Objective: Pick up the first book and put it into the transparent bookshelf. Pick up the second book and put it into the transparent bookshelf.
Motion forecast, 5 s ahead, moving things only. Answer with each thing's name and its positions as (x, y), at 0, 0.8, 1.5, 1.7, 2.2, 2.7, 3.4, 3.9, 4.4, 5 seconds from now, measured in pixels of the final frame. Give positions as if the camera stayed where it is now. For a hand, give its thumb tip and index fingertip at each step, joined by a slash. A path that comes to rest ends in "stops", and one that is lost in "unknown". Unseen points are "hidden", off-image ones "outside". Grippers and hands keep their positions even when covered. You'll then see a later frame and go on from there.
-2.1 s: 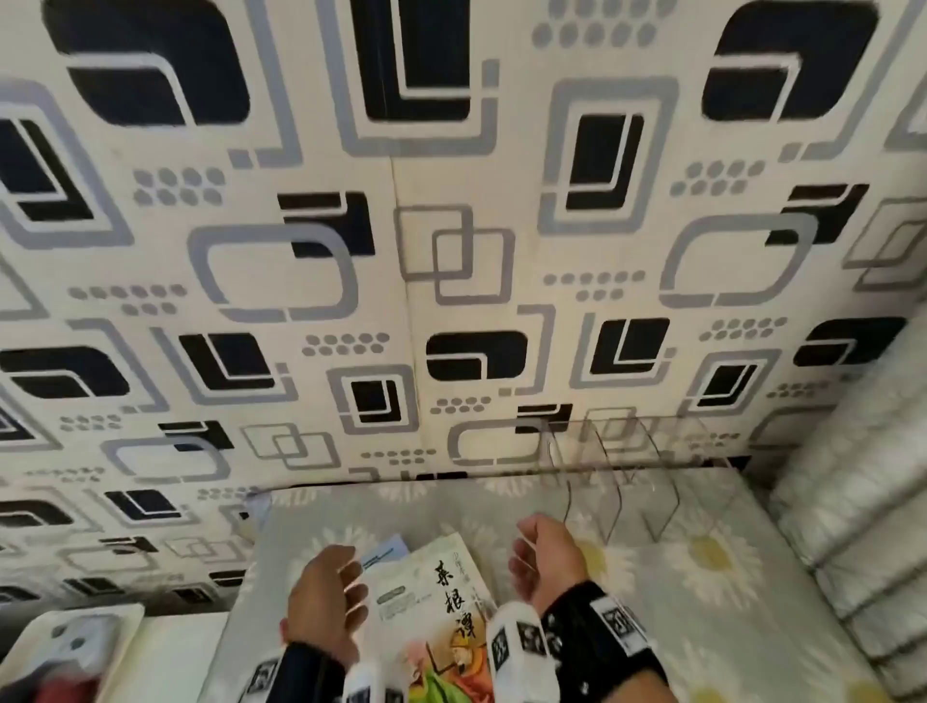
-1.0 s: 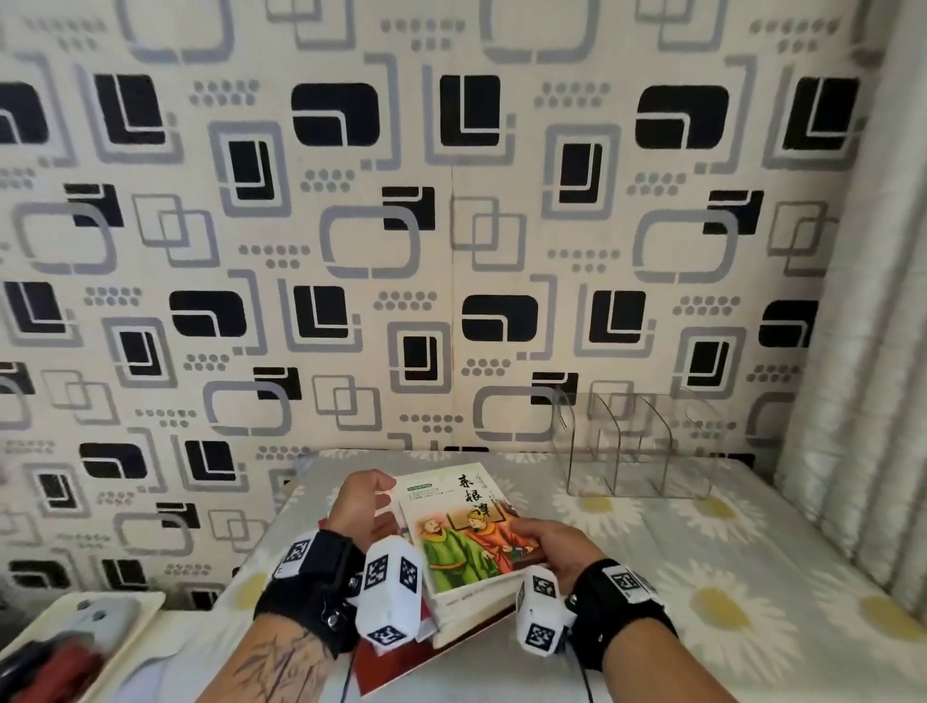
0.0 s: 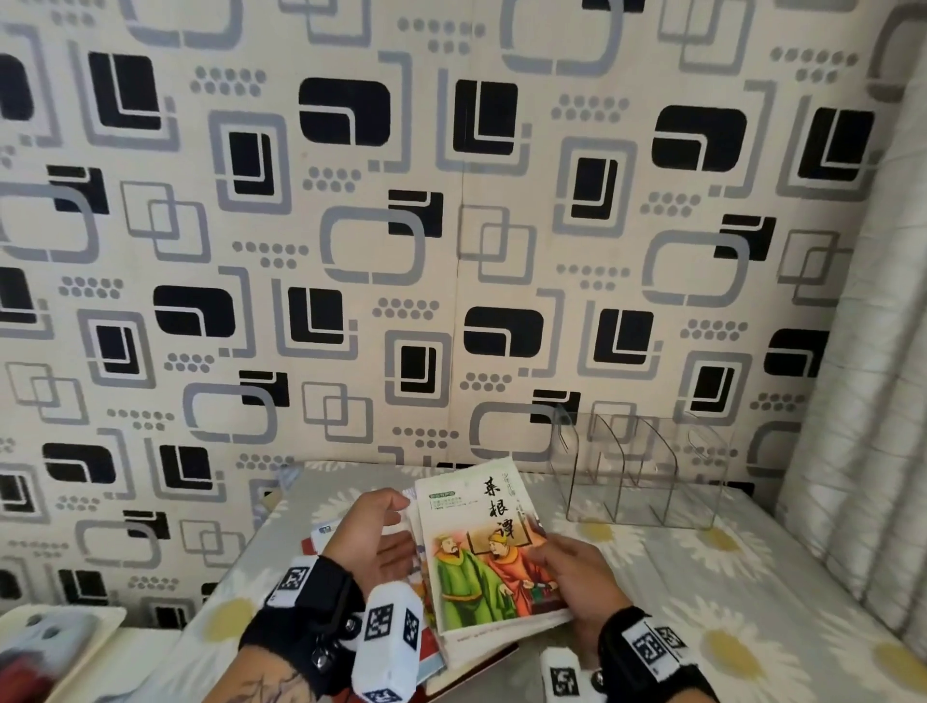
small illustrated paperbacks with calligraphy titles: (485, 554) (467, 494) (515, 470) (550, 477) (593, 511) (726, 492) (681, 448) (667, 446) stops
bunch of cream and purple books: (456, 659) (456, 659) (456, 659) (456, 659) (456, 659) (456, 659) (456, 659) (456, 659) (456, 659) (456, 586)
left hand: (412, 505)/(411, 515) (427, 496)/(430, 456) (506, 492)/(494, 474) (542, 502)/(529, 483) (605, 563)/(587, 514) (481, 512)/(487, 499) (475, 507)/(474, 495) (475, 508)/(473, 496) (430, 494)/(425, 483) (359, 531)/(356, 534)
right hand: (527, 558)/(517, 546) (505, 523)/(497, 490) (497, 479)/(519, 462) (511, 489)/(550, 462) (571, 490)/(593, 479) (735, 466)/(726, 470) (686, 450)/(695, 436) (657, 437)/(672, 435) (624, 475)/(632, 484) (493, 548)/(532, 558)

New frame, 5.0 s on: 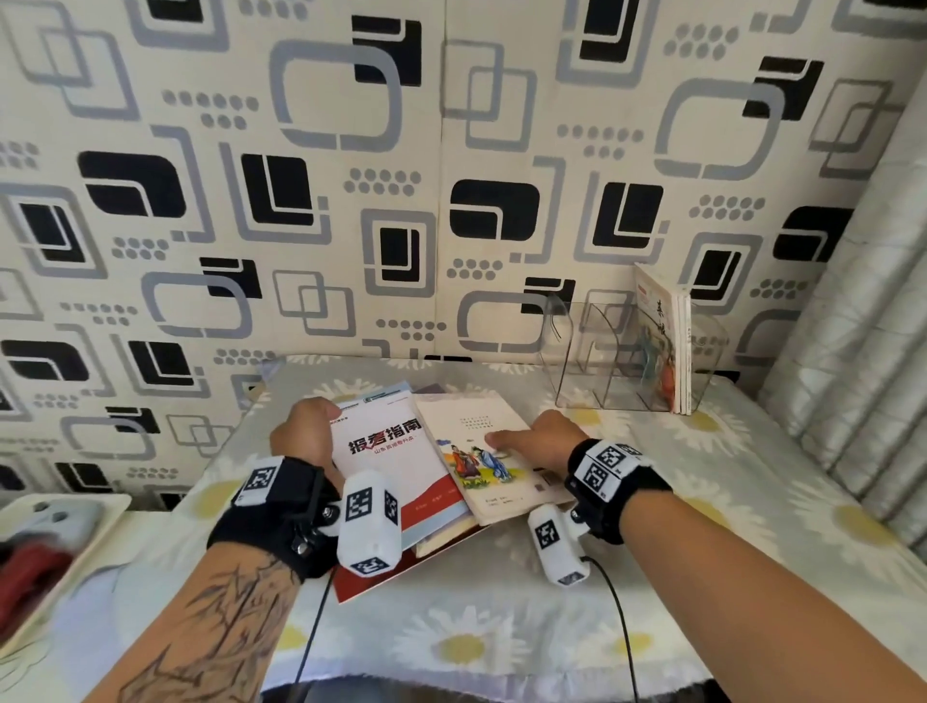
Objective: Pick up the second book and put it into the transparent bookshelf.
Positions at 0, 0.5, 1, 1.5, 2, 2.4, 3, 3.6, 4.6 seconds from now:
bunch of cream and purple books: (442, 457) (425, 454) (429, 456) (434, 449) (445, 386) (451, 393) (493, 374) (562, 411) (644, 342)
left hand: (342, 415)/(340, 418) (374, 404)/(377, 411) (398, 402)/(397, 410) (408, 417)/(406, 424) (415, 377)/(407, 348) (425, 418)/(423, 382) (493, 401)/(472, 366) (562, 464)/(544, 412) (461, 417)/(456, 411)
right hand: (482, 431)/(520, 440) (435, 434)/(474, 432) (449, 438)/(469, 442) (464, 437)/(466, 432) (489, 384)/(490, 356) (478, 406)/(493, 378) (467, 374)/(502, 353) (539, 393)/(541, 392) (640, 348)/(647, 348)

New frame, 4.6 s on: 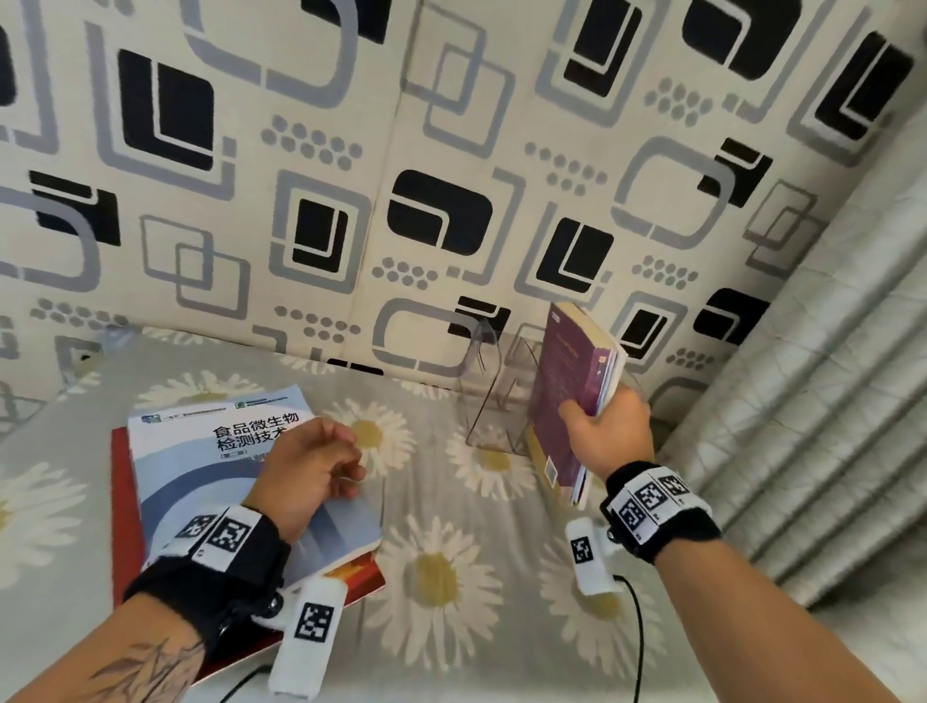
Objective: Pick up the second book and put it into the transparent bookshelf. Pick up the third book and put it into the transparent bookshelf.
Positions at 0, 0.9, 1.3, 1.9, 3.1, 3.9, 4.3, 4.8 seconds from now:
bunch of cream and purple books: (574, 399) (550, 379) (555, 379) (562, 385) stops
blue textbook and red book: (246, 500) (246, 500) (246, 500) (241, 520) (392, 424) (444, 412) (489, 422) (567, 385)
left hand: (354, 450)/(349, 443) (341, 445)/(351, 444) (327, 430)/(331, 422) (171, 440)/(169, 457) (338, 422)/(353, 384) (460, 425)/(443, 401) (333, 433)/(342, 432) (315, 459)/(320, 445)
right hand: (567, 402)/(574, 403) (528, 383)/(546, 397) (520, 409)/(568, 416) (297, 470)/(325, 468) (456, 434)/(464, 405) (365, 459)/(396, 398) (492, 422)/(497, 431) (568, 398)/(572, 401)

